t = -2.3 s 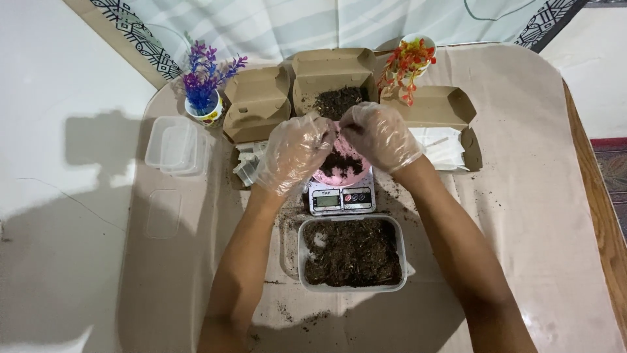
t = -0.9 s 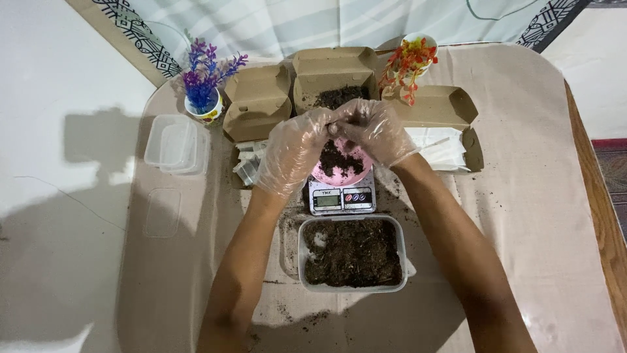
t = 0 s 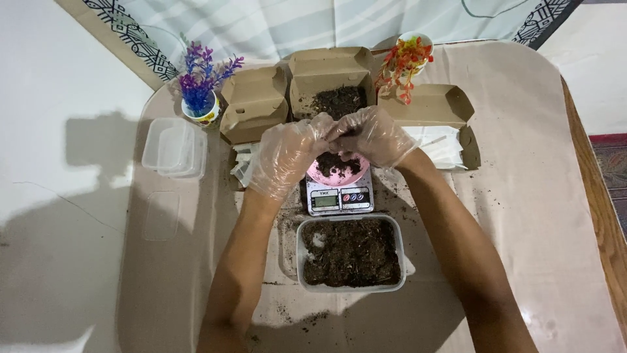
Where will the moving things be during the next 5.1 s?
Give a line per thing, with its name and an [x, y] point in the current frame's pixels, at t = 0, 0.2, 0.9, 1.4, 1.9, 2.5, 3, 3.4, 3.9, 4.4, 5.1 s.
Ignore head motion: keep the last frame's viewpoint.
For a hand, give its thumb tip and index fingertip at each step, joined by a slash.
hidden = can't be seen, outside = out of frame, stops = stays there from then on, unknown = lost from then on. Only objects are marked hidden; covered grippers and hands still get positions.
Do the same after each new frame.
left hand: [334, 141]/[318, 140] [330, 148]/[321, 139] [315, 159]/[312, 150] [308, 152]/[304, 150] [308, 148]/[305, 148] [309, 152]/[305, 152] [309, 151]/[306, 152] [307, 155]/[306, 155] [307, 155]/[306, 153] [310, 157]/[311, 153] [307, 161]/[307, 156]
right hand: [331, 145]/[329, 142] [323, 156]/[321, 149] [339, 141]/[331, 130] [318, 178]/[315, 168] [336, 154]/[338, 154] [326, 141]/[329, 137] [323, 175]/[324, 163] [328, 141]/[331, 134] [325, 168]/[327, 159] [326, 173]/[330, 171] [328, 172]/[330, 172]

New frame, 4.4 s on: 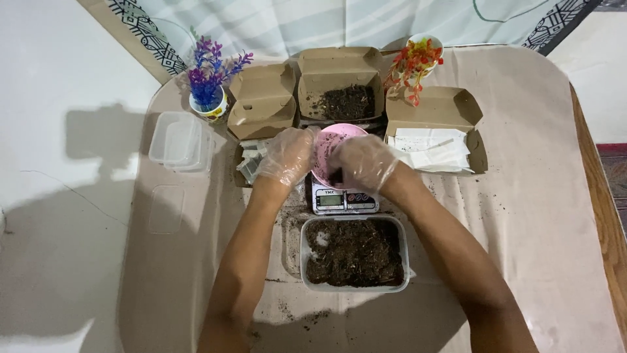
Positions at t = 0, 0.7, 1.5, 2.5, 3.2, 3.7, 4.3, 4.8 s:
right hand: [331, 172]/[336, 170] [334, 171]/[336, 171] [332, 184]/[333, 181] [336, 187]/[361, 174] [350, 178]/[354, 178] [346, 156]/[358, 152] [338, 186]/[347, 180] [339, 175]/[344, 173]

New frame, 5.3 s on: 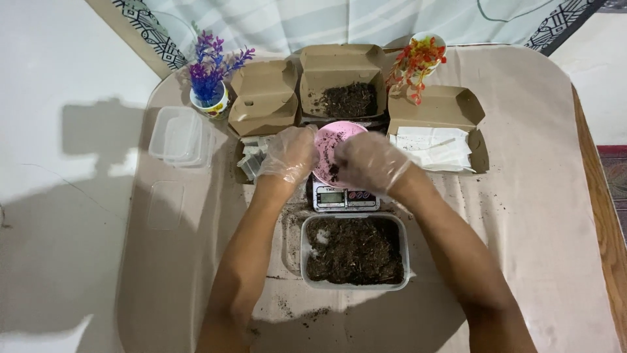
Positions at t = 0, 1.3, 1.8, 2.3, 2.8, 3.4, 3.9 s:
left hand: [318, 156]/[314, 155] [320, 152]/[316, 152] [318, 154]/[314, 155] [315, 157]/[313, 159] [315, 156]/[312, 157] [320, 152]/[316, 153] [312, 144]/[316, 149]
right hand: [338, 171]/[346, 171] [353, 165]/[354, 166] [336, 181]/[339, 178] [327, 183]/[335, 182] [327, 179]/[336, 178] [350, 149]/[354, 152] [348, 161]/[336, 166]

